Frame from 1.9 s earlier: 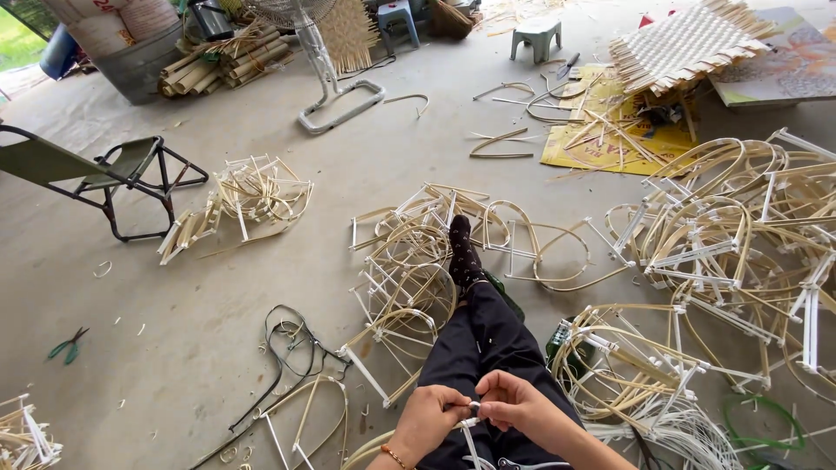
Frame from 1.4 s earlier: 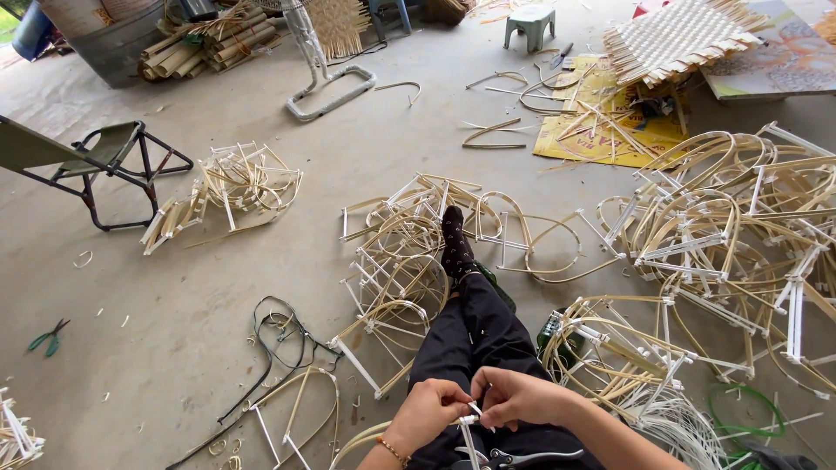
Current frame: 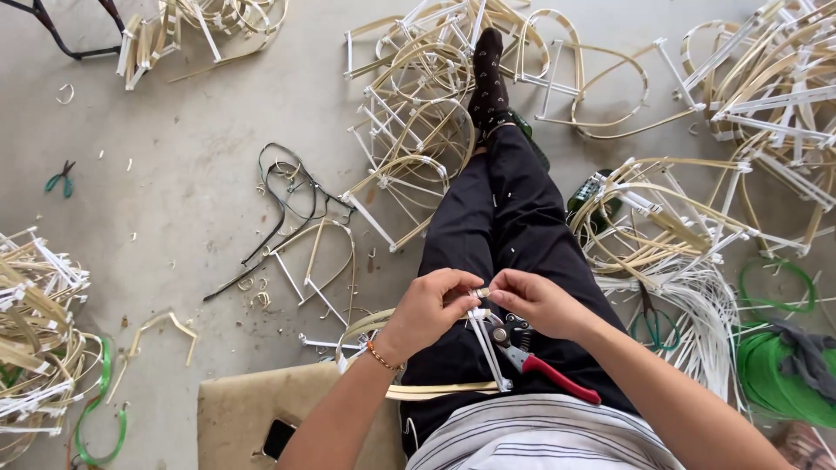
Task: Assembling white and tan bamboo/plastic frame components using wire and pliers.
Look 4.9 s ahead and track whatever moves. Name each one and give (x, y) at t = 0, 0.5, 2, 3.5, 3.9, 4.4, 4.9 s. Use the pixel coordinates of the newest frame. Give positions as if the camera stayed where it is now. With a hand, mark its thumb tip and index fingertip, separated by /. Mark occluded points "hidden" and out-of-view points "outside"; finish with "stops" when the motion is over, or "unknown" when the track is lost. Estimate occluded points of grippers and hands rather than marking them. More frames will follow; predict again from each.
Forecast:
thin white binding strip: (481, 292) (481, 291) (490, 308) (482, 281) (476, 283) stops
left hand: (474, 298)/(477, 284) (464, 292)/(473, 283) (465, 290)/(475, 279) (477, 290)/(469, 286) (465, 288)/(462, 287) stops
right hand: (492, 296)/(490, 301) (495, 297)/(492, 285) (490, 321)/(493, 321) (487, 284)/(484, 284) (482, 296)/(478, 287) (481, 295)/(493, 279) (481, 287)/(472, 285)

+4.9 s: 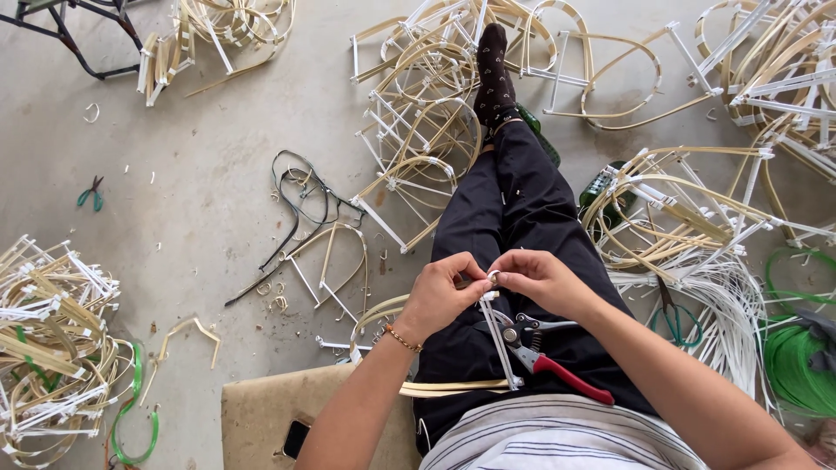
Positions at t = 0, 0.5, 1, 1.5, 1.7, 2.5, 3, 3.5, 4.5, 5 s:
U-shaped bamboo frame with white crossbars: (447, 349) (450, 346) (448, 346) (445, 349) (445, 346) (495, 355) (487, 348) (460, 321) (474, 326) (413, 320)
teal-handled scissors: (673, 317) (673, 317) (673, 317) (673, 317) (673, 317) (673, 317) (673, 317) (676, 323) (680, 329) (587, 272)
thin white binding strip: (494, 277) (491, 280) (493, 288) (487, 296) (493, 286) (516, 259) (512, 256) (505, 252) (493, 245) (535, 285)
left hand: (489, 284)/(479, 284) (481, 285)/(485, 277) (483, 291)/(493, 282) (476, 292)/(488, 285) (479, 288)/(489, 276) (499, 271)/(513, 281) (497, 270)/(520, 258) (450, 245)/(455, 231) (476, 254)/(487, 250) (505, 284)/(522, 297)
right hand: (500, 278)/(490, 276) (497, 277)/(489, 269) (496, 290)/(485, 285) (495, 294)/(497, 292) (512, 293)/(510, 284) (508, 275)/(511, 232) (521, 273)/(537, 210) (641, 271)/(630, 253) (661, 334)/(682, 318) (563, 289)/(574, 248)

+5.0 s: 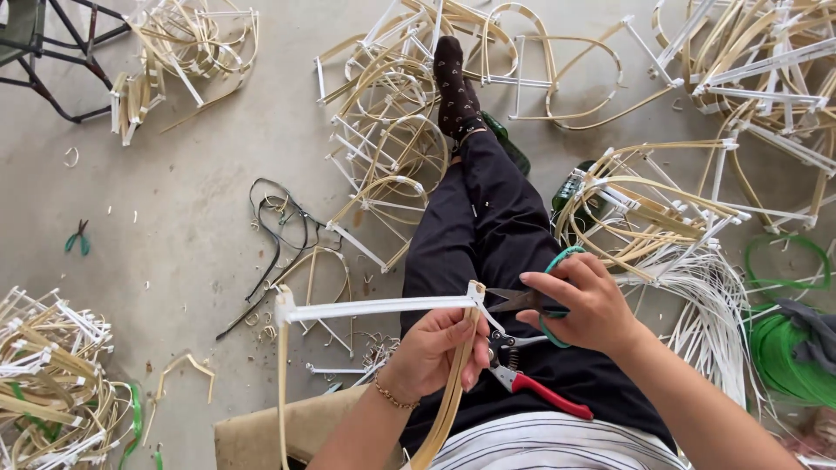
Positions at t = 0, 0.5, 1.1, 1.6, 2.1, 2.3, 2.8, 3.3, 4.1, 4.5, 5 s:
U-shaped bamboo frame with white crossbars: (372, 366) (380, 375) (483, 307) (475, 302) (527, 306) (528, 316) (534, 274) hidden hidden hidden hidden
U-shaped bamboo frame with white crossbars: hidden hidden hidden hidden hidden hidden hidden (652, 217) (669, 240) (501, 268) (466, 269)
teal-handled scissors: (542, 299) (545, 298) (676, 358) (641, 322) stops
thin white binding strip: (491, 317) (452, 257) hidden hidden hidden hidden hidden hidden hidden hidden hidden
left hand: (463, 318)/(481, 330) (465, 326)/(481, 340) (403, 251)/(414, 239) (387, 250)/(395, 232) (442, 325)/(432, 287) (466, 353)/(456, 307) (425, 322)/(424, 297) (441, 300)/(435, 283) (460, 337)/(442, 309) (407, 289)/(441, 283) (366, 303)/(397, 296)
right hand: (523, 315)/(528, 275) (539, 309)/(537, 280) (658, 368)/(677, 337) (623, 310)/(618, 297) (553, 302)/(546, 281) (551, 303)/(541, 293) (586, 291)/(571, 287) (632, 250)/(634, 248) (642, 239)/(658, 221) (527, 392)/(480, 368) (532, 322)/(556, 242)

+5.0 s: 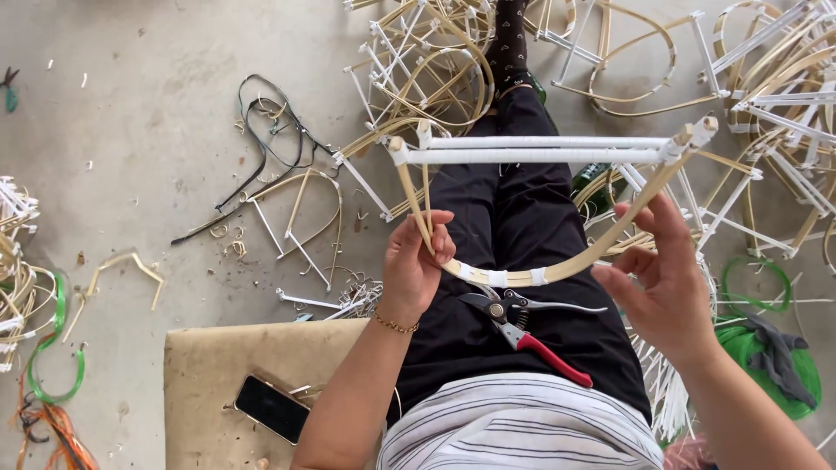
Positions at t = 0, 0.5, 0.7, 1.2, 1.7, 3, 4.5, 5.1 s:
U-shaped bamboo frame with white crossbars: (542, 202) (476, 247) (550, 216) (549, 226) (585, 208) (732, 289) (644, 206) (526, 221)
dark gray cloth glove: (779, 356) (779, 356) (779, 356) (779, 356) (739, 271) (689, 321) (636, 269) (566, 265)
left hand: (412, 220)/(447, 219) (392, 236)/(430, 220) (466, 245)/(466, 214) (500, 260)/(509, 243) (552, 282)/(553, 283) unknown
right hand: (600, 271)/(654, 192) (565, 308)/(593, 269) (596, 294)/(641, 252) (725, 298)/(735, 284) (754, 264)/(742, 250) (688, 277)/(682, 292) (631, 215)/(616, 231) (585, 243)/(572, 234)

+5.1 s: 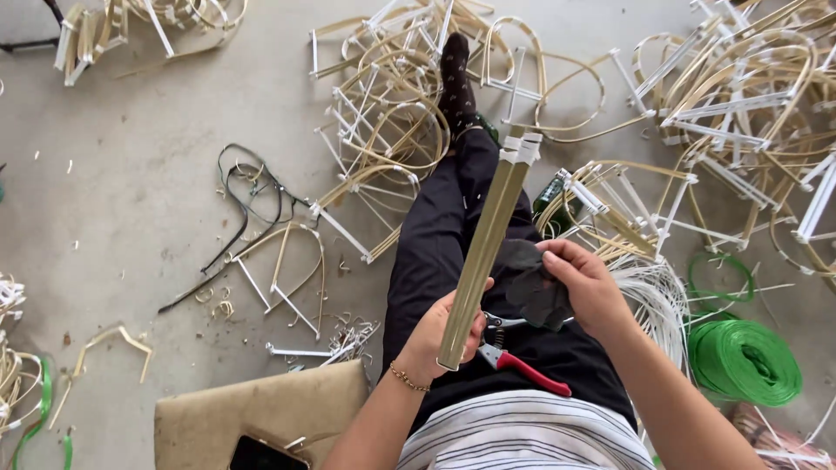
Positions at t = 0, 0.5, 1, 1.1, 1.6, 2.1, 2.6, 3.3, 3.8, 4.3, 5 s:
U-shaped bamboo frame with white crossbars: (490, 248) (500, 283) (518, 286) (520, 277) (522, 280) (494, 224) (533, 310) (530, 287) (494, 280) (451, 249) (500, 313)
dark gray cloth glove: (533, 283) (461, 292) (520, 203) (486, 269) (516, 240) (509, 297) (488, 292) (519, 218) (555, 325) (825, 346) (825, 346)
left hand: (479, 315)/(491, 282) (475, 331)/(484, 321) (479, 347)/(493, 321) (482, 340)/(495, 317) (486, 341)/(498, 323) (419, 291)/(399, 263) (485, 355)/(501, 340) (482, 343)/(496, 322) (485, 339)/(495, 331) (438, 310)/(438, 291) (444, 258)/(430, 234)
right hand: (544, 260)/(533, 255) (480, 298)/(484, 290) (561, 196)/(541, 203) (491, 284)/(498, 274) (518, 242)/(522, 234) (513, 303)/(500, 281) (508, 299)/(510, 295) (525, 221)/(558, 204) (501, 294)/(506, 275) (640, 311)/(664, 290) (548, 322)/(535, 295)

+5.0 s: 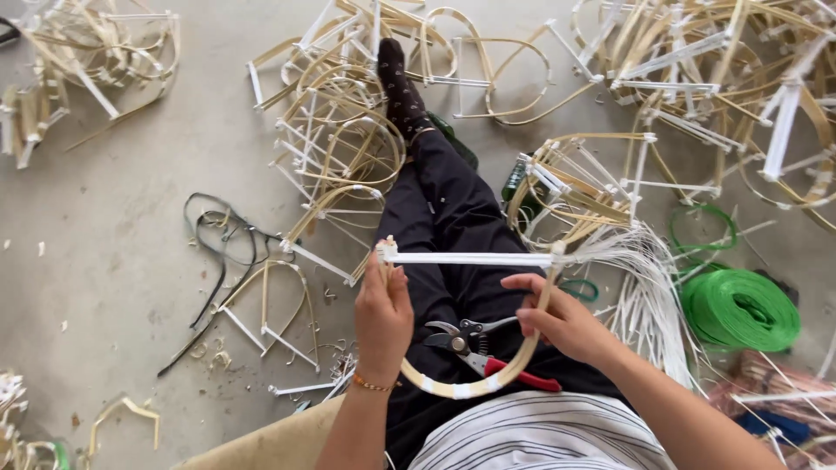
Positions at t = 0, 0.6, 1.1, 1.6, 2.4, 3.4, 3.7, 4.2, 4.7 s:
U-shaped bamboo frame with white crossbars: (470, 313) (455, 321) (445, 336) (449, 337) (393, 404) (476, 405) (479, 406) (477, 413) (457, 412)
red-handled pruning shears: (486, 360) (486, 360) (486, 360) (486, 360) (491, 362) (507, 359) (509, 358) (506, 358) (521, 301)
left hand: (401, 269)/(385, 246) (381, 266)/(378, 249) (364, 272)/(339, 254) (372, 275)/(352, 259) (386, 312)/(388, 283) (437, 339)/(447, 326) (438, 340)/(449, 323) (444, 339)/(455, 326) (443, 332)/(450, 320)
right hand: (523, 313)/(507, 286) (489, 355)/(476, 317) (481, 372)/(511, 376) (478, 368)/(472, 328) (516, 380)/(505, 316) (531, 411)/(495, 338) (536, 411)/(498, 332) (525, 405)/(497, 332) (519, 347)/(516, 320)

